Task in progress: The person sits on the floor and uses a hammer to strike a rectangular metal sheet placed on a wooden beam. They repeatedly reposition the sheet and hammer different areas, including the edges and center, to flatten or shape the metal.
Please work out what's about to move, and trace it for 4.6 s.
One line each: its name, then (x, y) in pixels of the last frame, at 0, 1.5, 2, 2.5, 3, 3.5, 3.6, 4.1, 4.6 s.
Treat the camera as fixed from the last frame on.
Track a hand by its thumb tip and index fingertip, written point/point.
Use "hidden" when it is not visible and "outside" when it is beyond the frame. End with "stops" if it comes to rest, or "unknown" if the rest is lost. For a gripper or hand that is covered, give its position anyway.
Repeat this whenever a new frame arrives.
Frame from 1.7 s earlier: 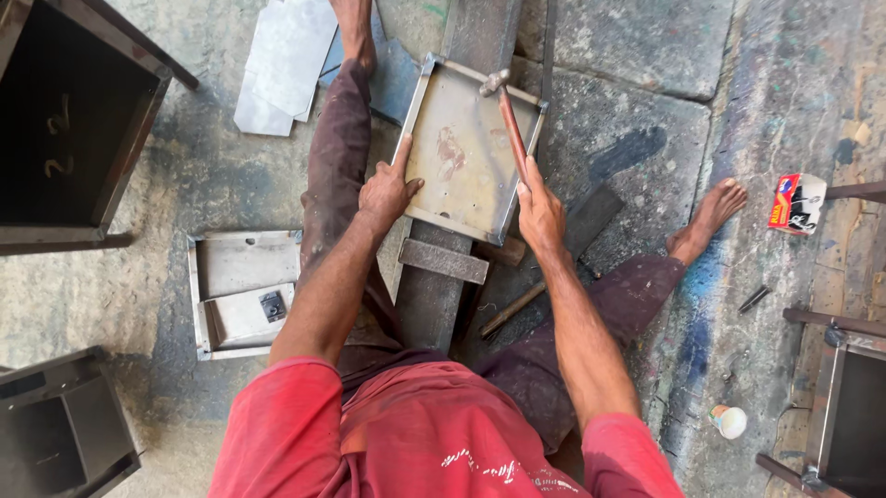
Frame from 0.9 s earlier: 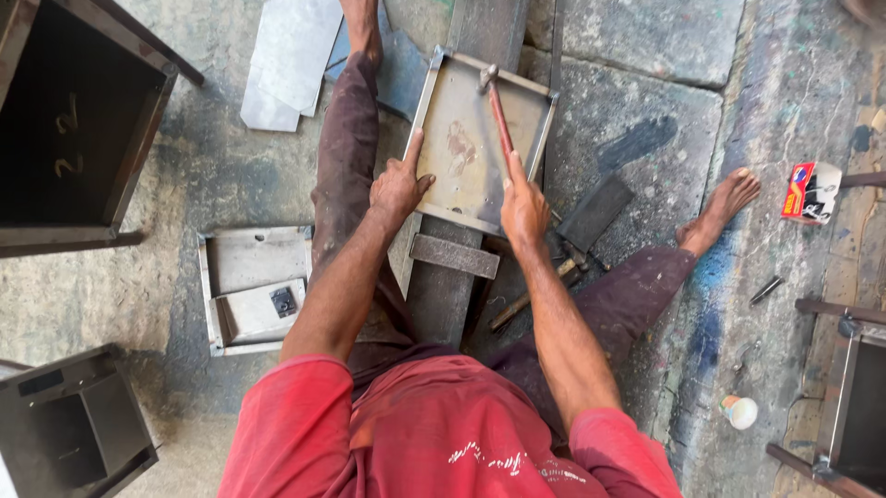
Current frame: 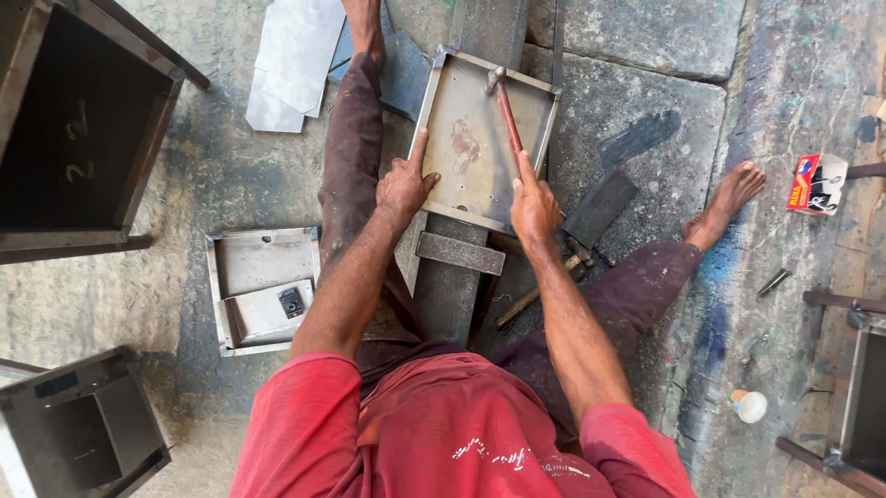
rectangular metal tray with rust stain: (482, 141) (504, 144) (487, 149) (478, 152) (479, 150) (481, 144) (481, 145) (493, 145) (493, 144)
ball-peen hammer with red handle: (511, 130) (509, 113) (550, 208) (525, 233) (516, 232) (517, 228) (516, 233) (518, 217) (507, 218)
left hand: (443, 176)/(424, 119) (461, 171)/(450, 112) (441, 178)/(420, 124) (437, 170)/(414, 115) (430, 163)/(410, 107) (433, 161)/(413, 105) (433, 163)/(414, 106) (453, 167)/(411, 117) (450, 166)/(414, 118)
right hand: (513, 172)/(525, 134) (510, 157)/(522, 117) (554, 250)/(567, 222) (536, 269)/(542, 240) (530, 268)/(532, 239) (528, 264)/(530, 234) (529, 263)/(531, 233) (533, 256)/(535, 225) (526, 251)/(524, 222)

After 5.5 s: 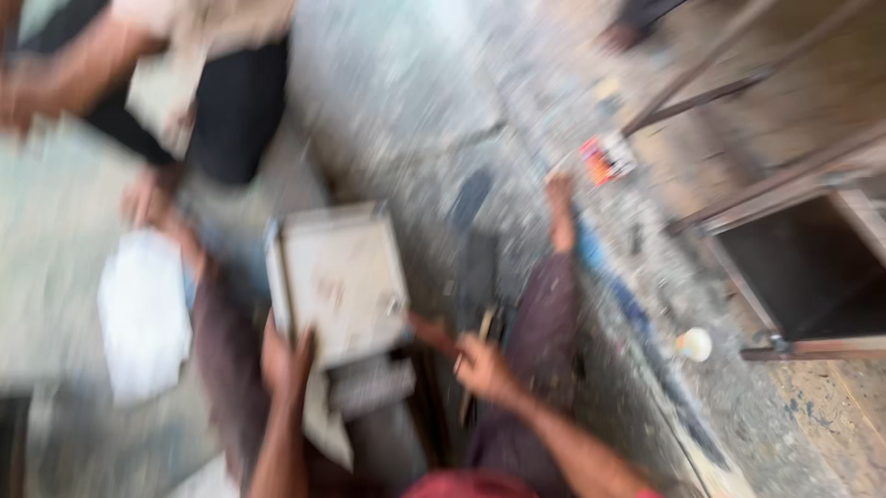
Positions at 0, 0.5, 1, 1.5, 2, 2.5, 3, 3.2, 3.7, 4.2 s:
rectangular metal tray with rust stain: (341, 285) (340, 282) (350, 284) (361, 275) (366, 271) (366, 271) (366, 280) (367, 281) (370, 282) (361, 284)
ball-peen hammer with red handle: (433, 333) (448, 358) (432, 346) (414, 329) (381, 333) (382, 333) (440, 328) (422, 336) (410, 346) (420, 341)
left hand: (315, 322)/(270, 302) (306, 334)/(271, 314) (289, 319)/(283, 326) (302, 314)/(306, 309) (311, 312)/(303, 305) (311, 312)/(304, 305) (321, 313)/(296, 308) (324, 315)/(306, 320) (332, 319)/(313, 326) (327, 325)/(308, 332)
right hand: (456, 358)/(456, 347) (467, 385)/(469, 371) (452, 368)/(452, 351) (434, 353)/(426, 326) (416, 351)/(400, 332) (416, 350)/(399, 331) (450, 350)/(448, 326) (443, 357)/(439, 334) (435, 363)/(423, 341) (446, 366)/(435, 341)

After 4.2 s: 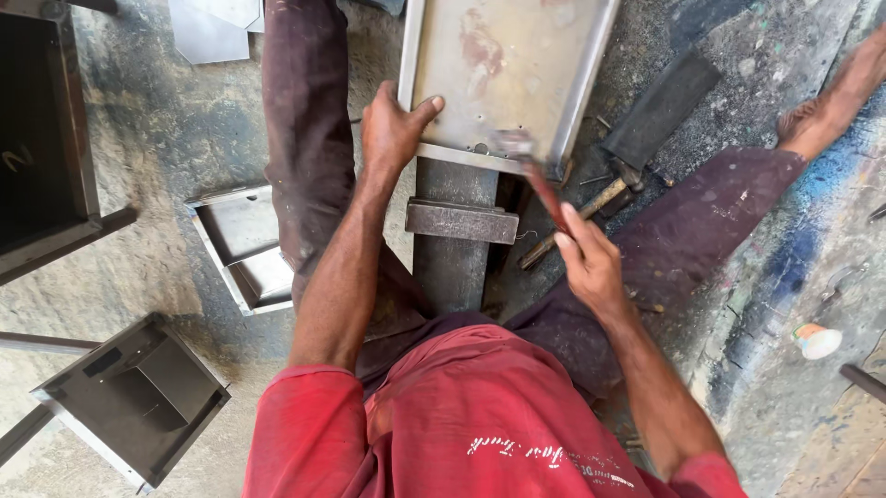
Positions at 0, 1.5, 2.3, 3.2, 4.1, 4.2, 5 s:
rectangular metal tray with rust stain: (508, 61) (491, 79) stops
ball-peen hammer with red handle: (545, 194) (502, 305) (500, 303) (502, 303) (546, 274) (541, 230) (531, 223)
rectangular steel bar: (462, 221) (465, 96) (467, 101) (469, 110) stops
left hand: (439, 102)/(410, 95) (428, 89)/(480, 104) (495, 62)/(491, 7) (487, 69)/(491, 32) (494, 66)/(490, 45) (502, 62)/(494, 48) (507, 60)/(504, 27)
right hand: (559, 240)/(566, 208) (528, 339)/(520, 311) (528, 337)/(517, 312) (528, 337)/(517, 317) (550, 316)/(554, 292) (547, 272)/(562, 243) (535, 253)/(547, 230)

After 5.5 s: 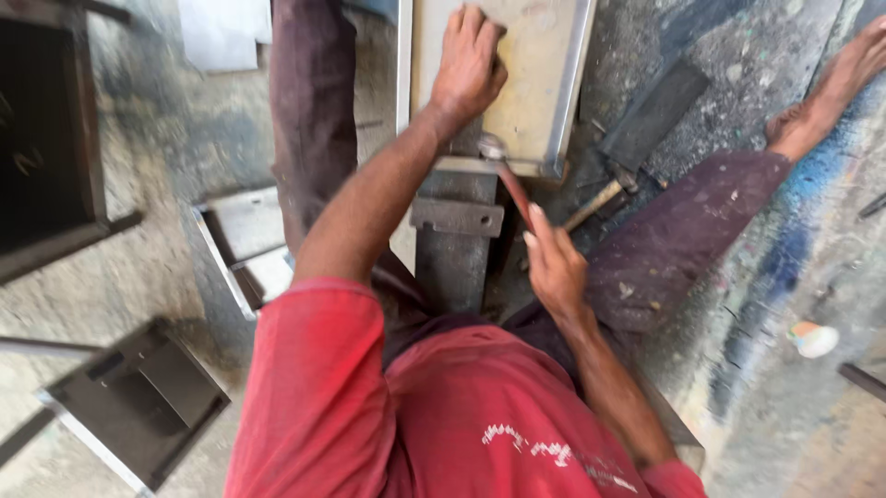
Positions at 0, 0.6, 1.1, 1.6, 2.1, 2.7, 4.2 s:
rectangular metal tray with rust stain: (493, 66) (484, 74) (461, 78) (460, 82) (464, 84) (470, 73) (471, 80)
ball-peen hammer with red handle: (518, 196) (565, 221) (544, 229) (586, 222) (514, 202) (502, 194) (509, 176)
rectangular steel bar: (471, 102) (460, 111) (451, 111) (462, 121) (462, 121) (466, 109) (453, 107)
left hand: (496, 65)/(500, 31) (472, 82)/(492, 29) (467, 78)/(487, 26) (477, 94)/(507, 48) (495, 85)/(512, 56) (493, 79)/(515, 53) (487, 71)/(517, 51)
right hand: (534, 240)/(541, 210) (566, 263)/(580, 236) (550, 272)/(561, 244) (581, 265)/(598, 238) (528, 245)/(535, 215) (527, 242)/(526, 213) (530, 224)/(531, 192)

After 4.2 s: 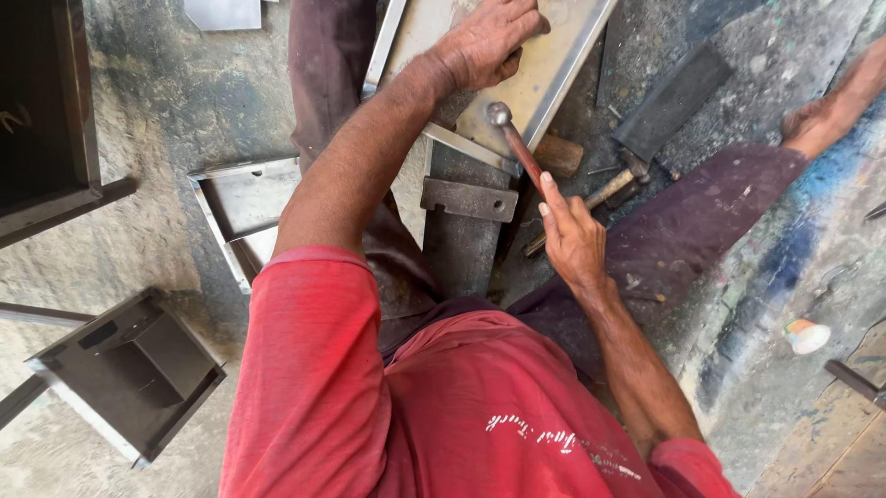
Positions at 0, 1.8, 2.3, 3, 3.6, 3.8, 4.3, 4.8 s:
rectangular metal tray with rust stain: (493, 55) (485, 54) (491, 49) (482, 59) (482, 59) (482, 59) (487, 49) (579, 53)
ball-peen hammer with red handle: (526, 159) (516, 180) (552, 215) (540, 339) stops
rectangular steel bar: (471, 83) (507, 80) (514, 91) (656, 319) (600, 292) (609, 293) (579, 300) (520, 181)
notched steel plate with a hole: (469, 199) (469, 199) (469, 199) (469, 199) (471, 214) (464, 239) stops
left hand: (508, 47)/(543, 26) (516, 61)/(545, 24) (507, 53)/(539, 17) (570, 219)/(598, 186) (456, 228)/(472, 187) (444, 254)/(457, 212) (441, 144)/(449, 127) (558, 97)/(558, 51)
right hand: (544, 210)/(548, 177) (532, 232)/(533, 198) (552, 256)/(562, 222) (522, 269)/(533, 239) (550, 267)/(547, 266) (552, 266)/(548, 266) (516, 262)/(524, 259) (463, 147)/(483, 133)

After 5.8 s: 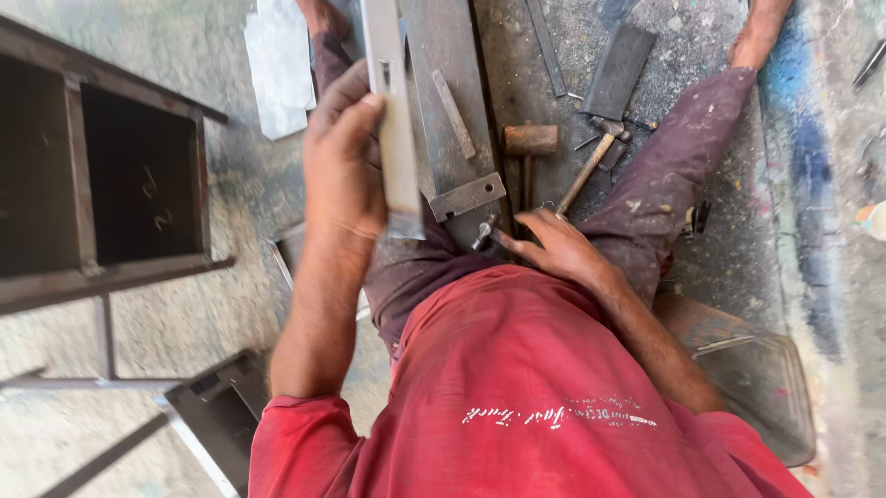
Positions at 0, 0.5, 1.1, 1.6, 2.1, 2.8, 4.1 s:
rectangular metal tray with rust stain: (390, 97) (414, 171) (413, 157) (431, 149) (441, 148) (382, 172) (312, 224)
small black lock: (350, 273) (350, 273) (350, 273) (353, 272) (355, 271) (331, 224) hidden
left hand: (374, 96)/(377, 56) (436, 172)/(419, 135) (356, 244)/(350, 242) (356, 276)/(338, 277) (353, 273)/(349, 277) (331, 247)/(317, 241) (328, 239)/(297, 207)
right hand: (512, 244)/(517, 222) (469, 276)/(462, 231) (455, 248)/(452, 211) (476, 253)/(475, 224) (487, 255)/(488, 238) (430, 269)/(432, 236) (385, 319)/(376, 249)

